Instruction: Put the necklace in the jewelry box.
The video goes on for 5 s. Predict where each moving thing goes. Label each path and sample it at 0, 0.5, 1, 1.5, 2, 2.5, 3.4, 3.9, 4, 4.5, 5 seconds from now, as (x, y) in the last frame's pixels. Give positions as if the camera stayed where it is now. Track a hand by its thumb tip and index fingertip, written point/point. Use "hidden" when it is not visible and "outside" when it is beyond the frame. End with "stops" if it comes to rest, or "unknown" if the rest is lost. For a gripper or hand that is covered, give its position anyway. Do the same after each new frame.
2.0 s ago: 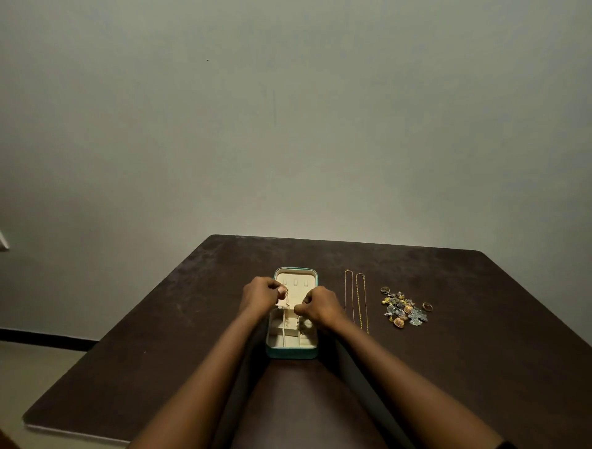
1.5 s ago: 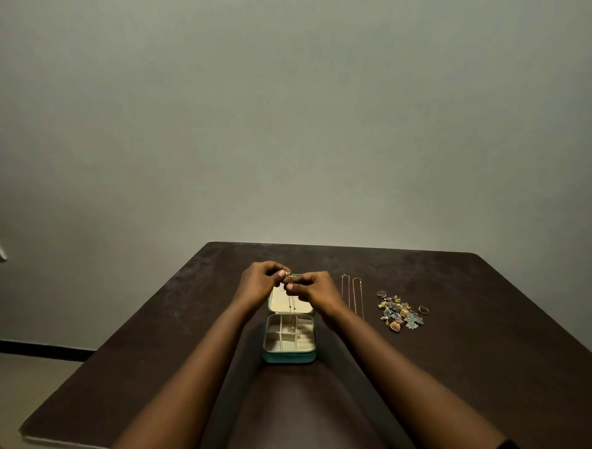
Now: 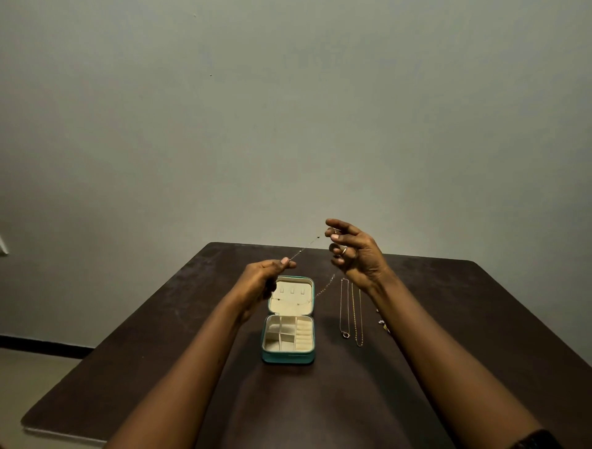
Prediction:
beaded gold necklace with pearl pendant: (311, 246) (314, 259) (327, 267) (328, 269) (340, 284) (335, 289) (331, 302) (333, 286) stops
left hand: (288, 258)/(297, 265) (270, 261)/(273, 263) (285, 280)/(280, 288) (281, 293)/(291, 286) (331, 320)/(320, 317) (328, 308)/(330, 308) (316, 306)/(318, 304) (270, 308)/(278, 307) (273, 308)/(280, 302) (273, 310)/(276, 302) (271, 300)/(263, 291)
right hand: (329, 240)/(325, 222) (364, 244)/(353, 236) (358, 245)/(362, 247) (364, 246)/(357, 242) (352, 252)/(348, 249) (339, 267)/(332, 265) (328, 272)/(325, 270) (310, 309)/(314, 303) (311, 312)/(315, 302) (317, 312)/(316, 307) (313, 315)/(316, 316)

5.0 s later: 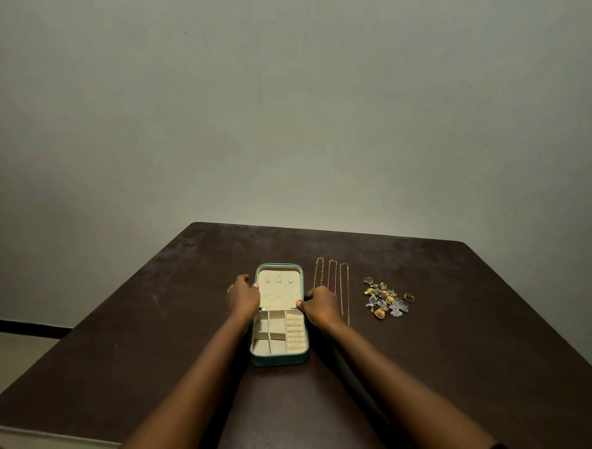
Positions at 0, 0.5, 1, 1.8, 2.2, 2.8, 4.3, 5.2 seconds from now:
twisted gold chain necklace: (345, 293) (345, 293) (345, 293) (350, 291) (356, 285) (365, 257) (337, 294) (313, 289)
left hand: (254, 284)/(247, 274) (306, 268)/(311, 264) (336, 277)/(332, 273) (336, 279)/(332, 273) (356, 260)/(344, 250) (345, 249)/(371, 275) (317, 227)/(358, 235) (309, 250)/(320, 260)
right hand: (299, 299)/(302, 299) (348, 274)/(351, 275) (350, 261)/(350, 262) (351, 260)/(351, 262) (353, 242)/(348, 242) (360, 225)/(354, 228) (341, 270)/(335, 270) (320, 263)/(311, 259)

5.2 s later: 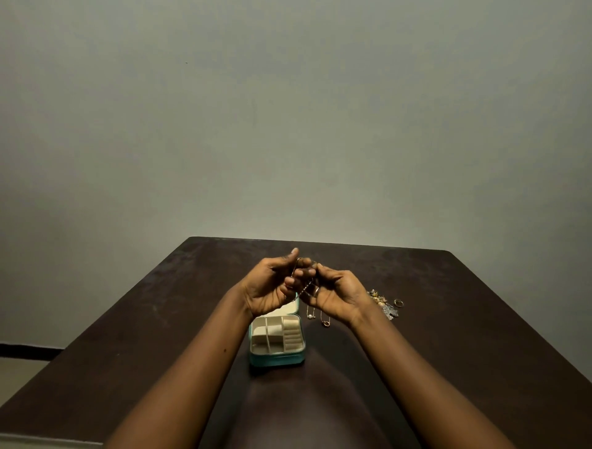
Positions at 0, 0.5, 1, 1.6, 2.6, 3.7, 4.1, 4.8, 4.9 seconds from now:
twisted gold chain necklace: (308, 280) (293, 275) (282, 284) (269, 289) (267, 294) (263, 302) (264, 302) (262, 297) (262, 297)
left hand: (304, 254)/(314, 264) (281, 257)/(284, 266) (275, 264)/(284, 270) (267, 271)/(270, 276) (260, 287)/(255, 286) (254, 301)/(250, 301) (255, 300)/(250, 307) (250, 301)/(256, 285) (251, 300)/(255, 285)
right hand: (314, 268)/(305, 265) (301, 280)/(294, 284) (294, 290)/(287, 288) (277, 276)/(272, 276) (276, 293)/(268, 286) (277, 295)/(267, 289) (278, 295)/(270, 291) (301, 295)/(302, 279) (302, 299)/(300, 282)

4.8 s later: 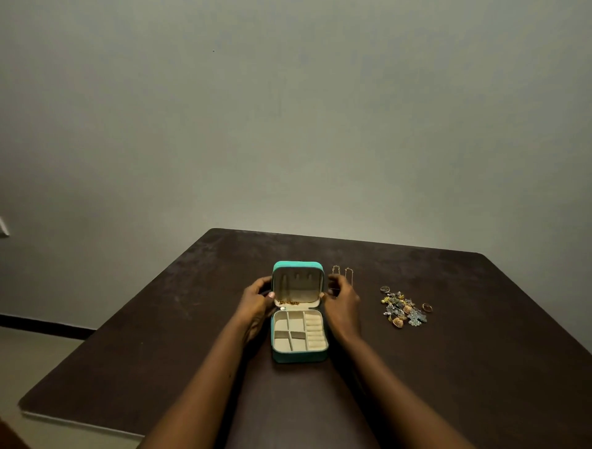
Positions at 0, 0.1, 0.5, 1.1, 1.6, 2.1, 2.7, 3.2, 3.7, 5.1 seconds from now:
thin rose-gold necklace with ring pendant: (350, 277) (350, 277) (350, 277) (350, 277) (350, 277) (351, 271) (366, 239) (379, 235) (397, 238) hidden
left hand: (272, 297)/(278, 281) (272, 296)/(277, 281) (270, 302)/(275, 297) (298, 274)/(302, 262) (341, 294)/(337, 288) (347, 329)/(341, 312) (355, 312)/(362, 311) (326, 300)/(338, 299) (320, 279)/(314, 257) (343, 246)/(362, 259)
right hand: (324, 294)/(326, 277) (325, 298)/(324, 281) (318, 309)/(316, 298) (365, 276)/(364, 273) (352, 271)/(351, 272) (349, 268)/(348, 267) (367, 253)/(363, 252) (378, 238)/(371, 234) (383, 224)/(381, 222) (368, 256)/(353, 238)

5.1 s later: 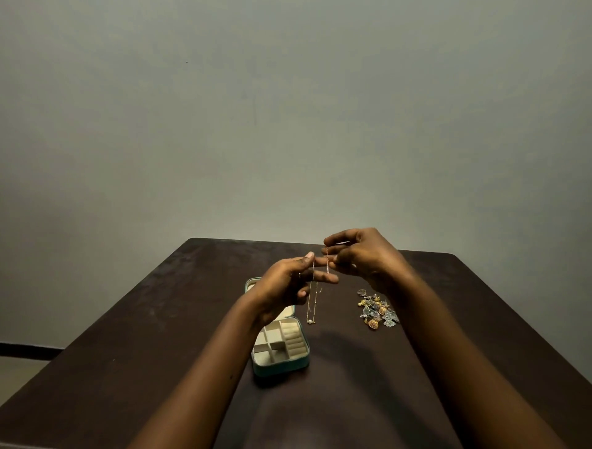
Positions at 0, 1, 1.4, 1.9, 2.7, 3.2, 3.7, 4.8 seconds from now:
thin rose-gold necklace with ring pendant: (327, 264) (294, 275) (309, 270) (306, 280) (282, 302) (271, 293) (274, 298) (279, 301)
left hand: (313, 253)/(333, 264) (287, 241)/(309, 268) (296, 256)/(310, 273) (293, 260)/(306, 265) (291, 267)/(293, 275) (277, 267)/(278, 277) (265, 280)/(264, 276) (269, 282)/(268, 284)
right hand: (339, 261)/(324, 245) (306, 276)/(301, 265) (319, 273)/(316, 270) (311, 299)/(307, 294) (293, 279)/(284, 262) (281, 278)/(276, 276) (283, 290)/(281, 291) (295, 294)/(287, 295)

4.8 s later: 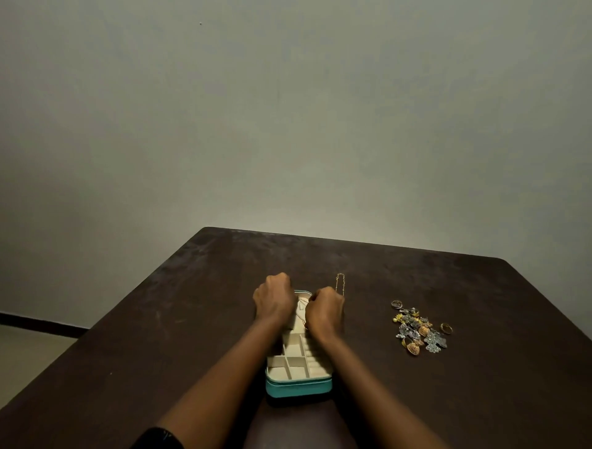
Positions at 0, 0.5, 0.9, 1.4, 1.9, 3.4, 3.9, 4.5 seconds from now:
thin rose-gold necklace with ring pendant: (301, 312) (295, 316) (291, 318) (292, 319) (296, 318) (294, 324) (294, 324) hidden
left hand: (289, 287)/(288, 288) (277, 285)/(279, 290) (274, 296)/(275, 294) (270, 289)/(256, 295) (265, 292)/(274, 291) (265, 304)/(266, 291) (271, 297)/(262, 285) (345, 338)/(333, 313)
right hand: (319, 304)/(310, 303) (310, 306)/(299, 306) (309, 307)/(307, 307) (307, 306)/(293, 310) (297, 298)/(287, 298) (351, 298)/(346, 290) (366, 310)/(363, 304) (352, 275)/(353, 274)

